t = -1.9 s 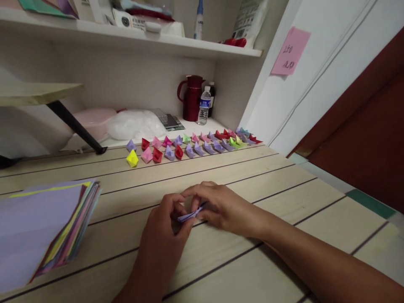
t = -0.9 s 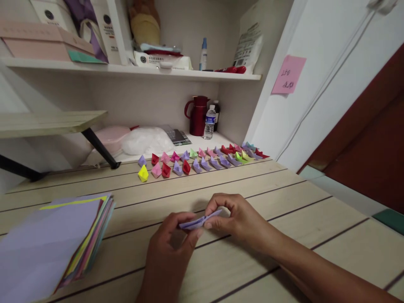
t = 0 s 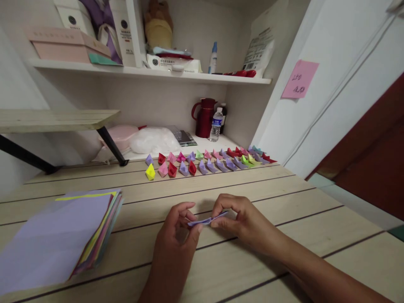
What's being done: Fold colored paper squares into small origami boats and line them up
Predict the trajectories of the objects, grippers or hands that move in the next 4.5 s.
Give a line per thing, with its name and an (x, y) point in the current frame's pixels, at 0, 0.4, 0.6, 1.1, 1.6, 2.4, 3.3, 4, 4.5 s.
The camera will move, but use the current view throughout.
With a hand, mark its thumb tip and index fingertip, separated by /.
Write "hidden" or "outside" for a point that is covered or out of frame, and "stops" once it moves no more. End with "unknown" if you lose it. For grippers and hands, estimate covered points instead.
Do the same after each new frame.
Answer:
lavender origami paper boat: (207, 221) (211, 214) (211, 218) (214, 220) (211, 220) (210, 226) (206, 217) (205, 219) (204, 220)
left hand: (198, 224)/(193, 208) (196, 224)/(202, 215) (198, 225)/(204, 214) (199, 226)/(207, 227) (194, 220)/(198, 226) (202, 229)/(205, 243) (196, 221)/(197, 221) (196, 225)/(201, 223) (197, 222)/(201, 223)
right hand: (210, 224)/(216, 225) (215, 215)/(219, 214) (216, 220)/(218, 215) (218, 222)/(219, 218) (215, 222)/(217, 220) (212, 228)/(215, 225) (212, 225)/(213, 220) (211, 224)/(206, 228) (208, 221)/(206, 224)

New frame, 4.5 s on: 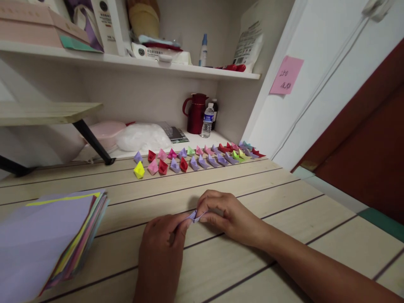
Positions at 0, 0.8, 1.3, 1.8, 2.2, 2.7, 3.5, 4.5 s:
lavender origami paper boat: (194, 217) (199, 227) (199, 236) (193, 237) (205, 231) (202, 235) (204, 231) (193, 238)
left hand: (188, 219)/(191, 220) (187, 223)/(191, 227) (189, 232)/(188, 245) (165, 225)/(169, 207) (189, 259)/(208, 233) (192, 257)/(206, 241) (189, 263)/(207, 242) (154, 263)/(176, 241)
right hand: (199, 218)/(197, 221) (196, 220)/(194, 223) (197, 229)/(198, 227) (195, 234)/(192, 210) (198, 228)/(190, 210) (196, 230)/(190, 210) outside/(205, 238) outside/(196, 241)

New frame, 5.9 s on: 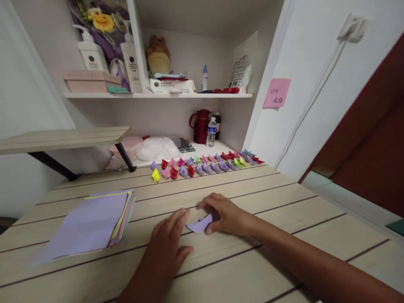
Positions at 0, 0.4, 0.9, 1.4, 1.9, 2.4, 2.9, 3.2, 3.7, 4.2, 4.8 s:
lavender origami paper boat: (200, 225) (190, 206) (193, 207) (194, 206) (192, 209) (192, 212) (193, 208) (198, 191) (198, 202) (200, 210) (202, 211)
left hand: (180, 247)/(188, 214) (178, 221)/(182, 191) (185, 216)/(190, 198) (184, 207)/(187, 197) (182, 207)/(186, 199) (186, 206)/(193, 202) (184, 203)/(186, 201) (190, 209)/(183, 189) (183, 210)/(192, 207) (186, 213)/(191, 219) (188, 216)/(194, 218)
right hand: (208, 234)/(200, 211) (200, 207)/(196, 204) (204, 206)/(197, 197) (202, 206)/(195, 195) (198, 214)/(195, 202) (199, 212)/(200, 211) (201, 207)/(202, 209) (204, 196)/(208, 198) (205, 204)/(206, 204) (206, 212)/(208, 211) (205, 215)/(202, 208)

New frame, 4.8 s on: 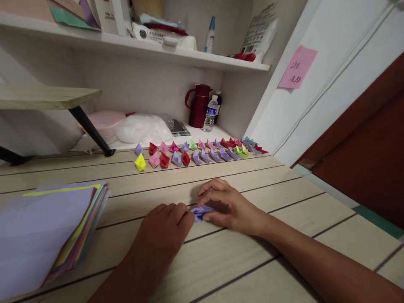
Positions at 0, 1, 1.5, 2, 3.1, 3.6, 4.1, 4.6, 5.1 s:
left hand: (180, 219)/(189, 222) (189, 226)/(197, 228) (184, 222)/(194, 217) (190, 218)/(197, 216) (190, 222)/(192, 228) stops
right hand: (204, 219)/(200, 210) (203, 219)/(205, 218) (203, 219)/(204, 217) (202, 219)/(205, 217) (207, 205)/(205, 205) (212, 208)/(209, 200) (212, 212)/(204, 199) (212, 213)/(207, 203) (211, 219)/(207, 220)

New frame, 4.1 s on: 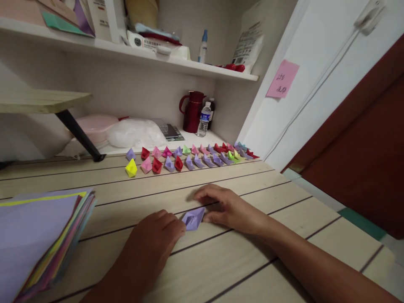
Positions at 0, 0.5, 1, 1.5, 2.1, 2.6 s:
left hand: (180, 231)/(183, 236) (180, 233)/(184, 238) (181, 231)/(184, 238) (180, 233)/(183, 241) (181, 230)/(185, 237) (173, 215)/(175, 207)
right hand: (204, 220)/(196, 206) (203, 221)/(198, 210) (203, 227)/(199, 228) (198, 236)/(194, 234) (203, 213)/(200, 210) (203, 214)/(203, 215)

